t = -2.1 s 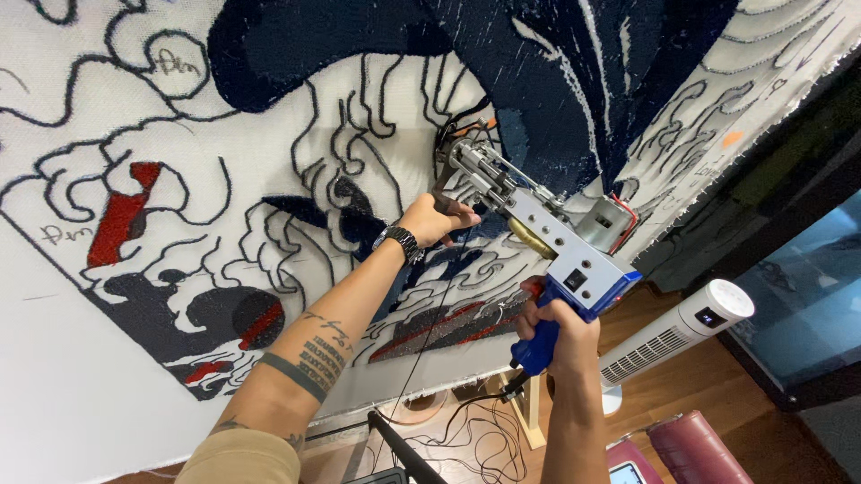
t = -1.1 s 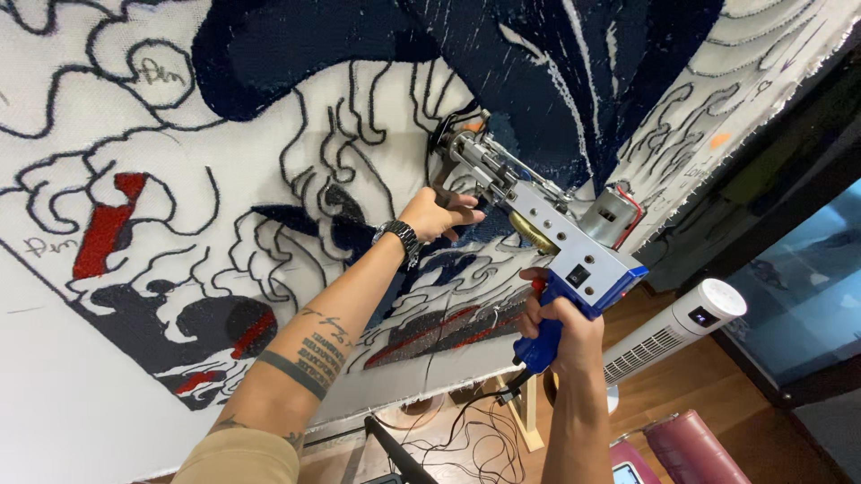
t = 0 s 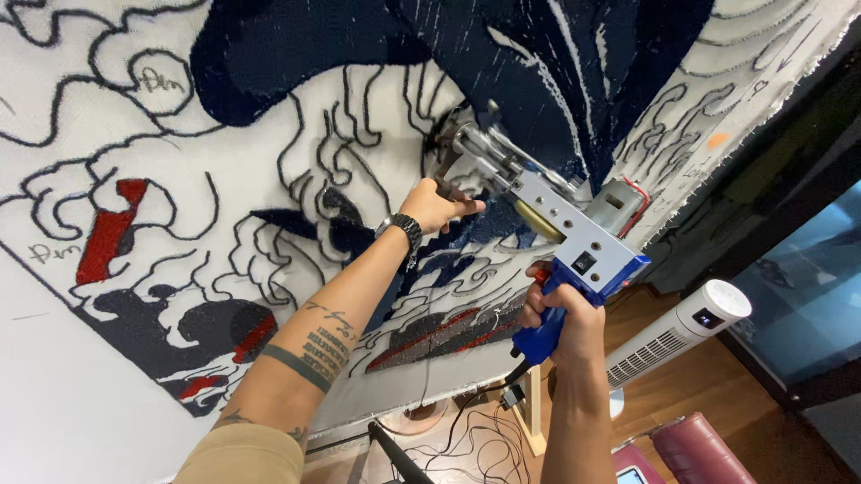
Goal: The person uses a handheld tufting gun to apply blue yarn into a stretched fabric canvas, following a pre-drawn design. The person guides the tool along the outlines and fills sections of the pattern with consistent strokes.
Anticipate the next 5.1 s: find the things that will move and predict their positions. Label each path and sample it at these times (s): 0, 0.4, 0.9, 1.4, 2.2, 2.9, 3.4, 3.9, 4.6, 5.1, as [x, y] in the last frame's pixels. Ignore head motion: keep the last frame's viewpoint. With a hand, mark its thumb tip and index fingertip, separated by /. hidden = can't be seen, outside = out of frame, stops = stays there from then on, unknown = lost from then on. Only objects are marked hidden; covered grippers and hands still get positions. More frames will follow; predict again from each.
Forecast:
blue and silver tufting gun: [560, 215] [567, 220] [572, 212] [585, 205] [648, 273] [660, 287] [649, 288] [633, 286] [635, 299] [637, 303]
left hand: [481, 208]/[469, 207] [487, 207]/[475, 202] [493, 202]/[484, 189] [502, 195]/[493, 186] [551, 230]/[548, 231] [463, 168]/[469, 129] [482, 122]/[475, 124] [461, 196]/[468, 186] [433, 201]/[450, 156] [462, 185]/[479, 126]
right hand: [545, 307]/[530, 275] [551, 305]/[534, 268] [554, 299]/[538, 267] [561, 294]/[547, 259] [637, 356]/[632, 317] [652, 377]/[645, 332] [641, 375]/[634, 336] [634, 363]/[621, 326] [636, 391]/[632, 345] [637, 393]/[634, 352]

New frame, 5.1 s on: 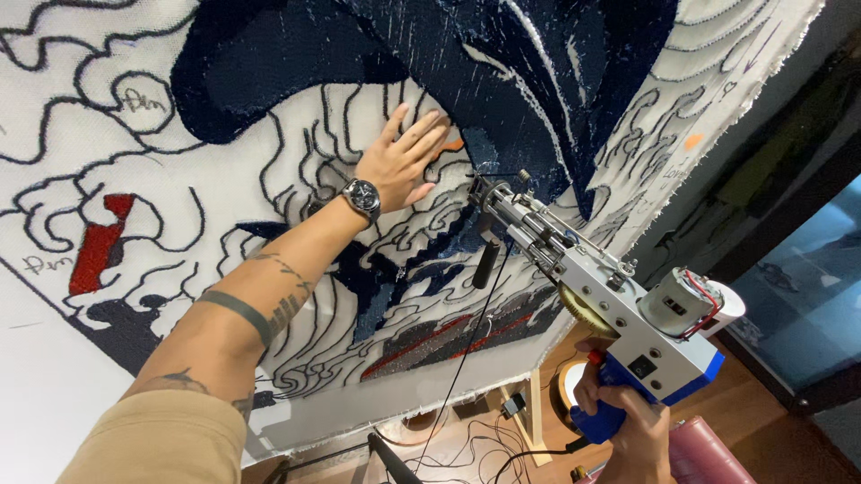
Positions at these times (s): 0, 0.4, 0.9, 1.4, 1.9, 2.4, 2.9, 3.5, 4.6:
blue and silver tufting gun: [603, 296] [598, 295] [599, 295] [594, 286] [589, 294] [586, 292] [581, 291] [583, 295] [589, 294]
left hand: [437, 187]/[449, 129] [437, 201]/[445, 139] [413, 224]/[423, 167] [432, 168]/[420, 164] [424, 160]/[418, 162] [417, 174]/[416, 172] [438, 169]/[428, 153] [441, 154]/[432, 150] [423, 217]/[430, 168]
right hand: [605, 384]/[602, 344] [602, 383]/[601, 337] [605, 383]/[605, 333] [595, 377]/[594, 342] [593, 383]/[588, 344] [591, 380]/[586, 342] [586, 376]/[587, 338] [588, 386]/[586, 348] [593, 386]/[588, 345]

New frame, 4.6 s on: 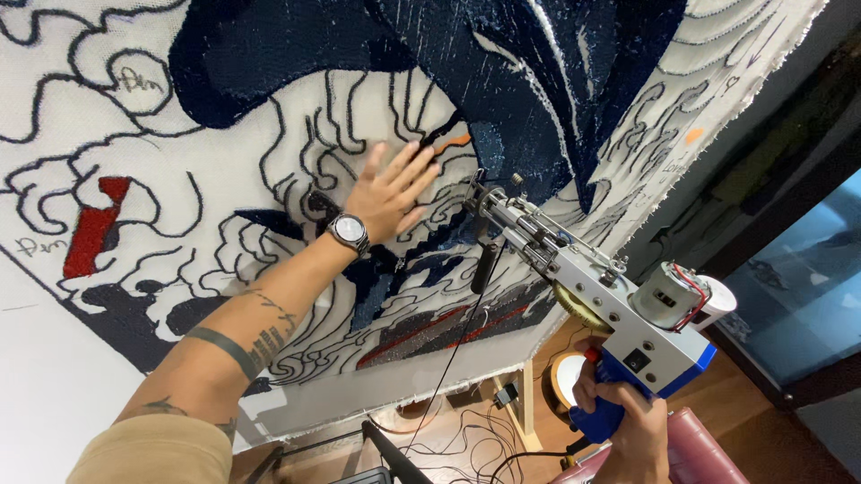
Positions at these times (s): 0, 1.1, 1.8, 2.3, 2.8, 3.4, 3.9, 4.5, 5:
blue and silver tufting gun: [597, 292] [595, 290] [594, 278] [578, 270] [562, 259] [548, 252] [509, 247] [503, 249] [519, 254]
left hand: [430, 210]/[439, 160] [434, 171]/[425, 160] [502, 280]/[499, 244] [485, 259]/[491, 258] [472, 259]/[473, 256] [459, 257]/[464, 256] [435, 233]/[433, 232] [417, 217]/[416, 227] [438, 249]/[429, 241]
right hand: [600, 383]/[595, 342] [601, 381]/[598, 337] [597, 374]/[594, 338] [577, 362]/[569, 324] [562, 353]/[559, 313] [551, 340]/[536, 310] [510, 332]/[511, 330] [477, 312]/[471, 290] [490, 300]/[486, 292]

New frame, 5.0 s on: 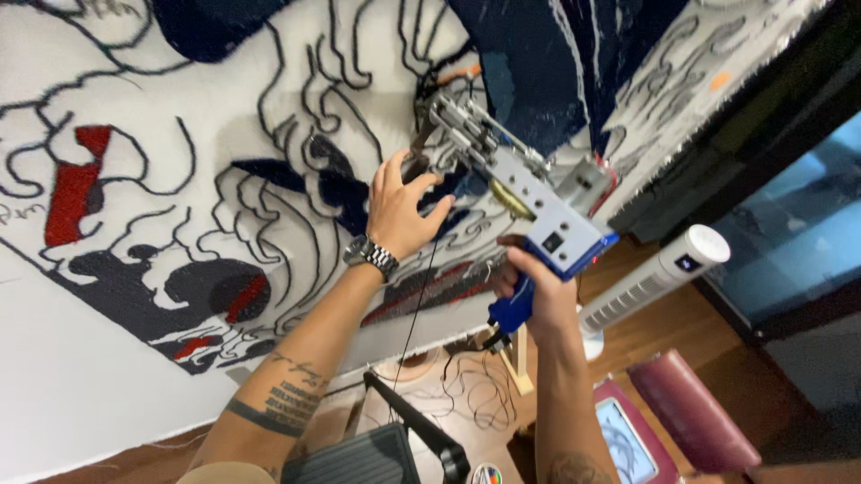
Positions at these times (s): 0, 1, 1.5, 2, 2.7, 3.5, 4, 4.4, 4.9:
blue and silver tufting gun: [538, 204] [542, 193] [540, 194] [546, 186] [536, 190] [540, 179] [544, 175] [539, 178] [546, 176]
left hand: [450, 201]/[439, 193] [503, 325]/[500, 310] [495, 317]/[494, 303] [434, 177]/[424, 194] [416, 144]/[382, 170] [420, 137]/[381, 167] [427, 137]/[388, 167] stops
right hand: [507, 253]/[502, 245] [512, 260]/[504, 240] [512, 263]/[503, 240] [526, 262]/[511, 234] [502, 267]/[492, 239] [508, 258]/[496, 229] [511, 255]/[500, 225] [509, 262]/[499, 230] [515, 259]/[503, 222]

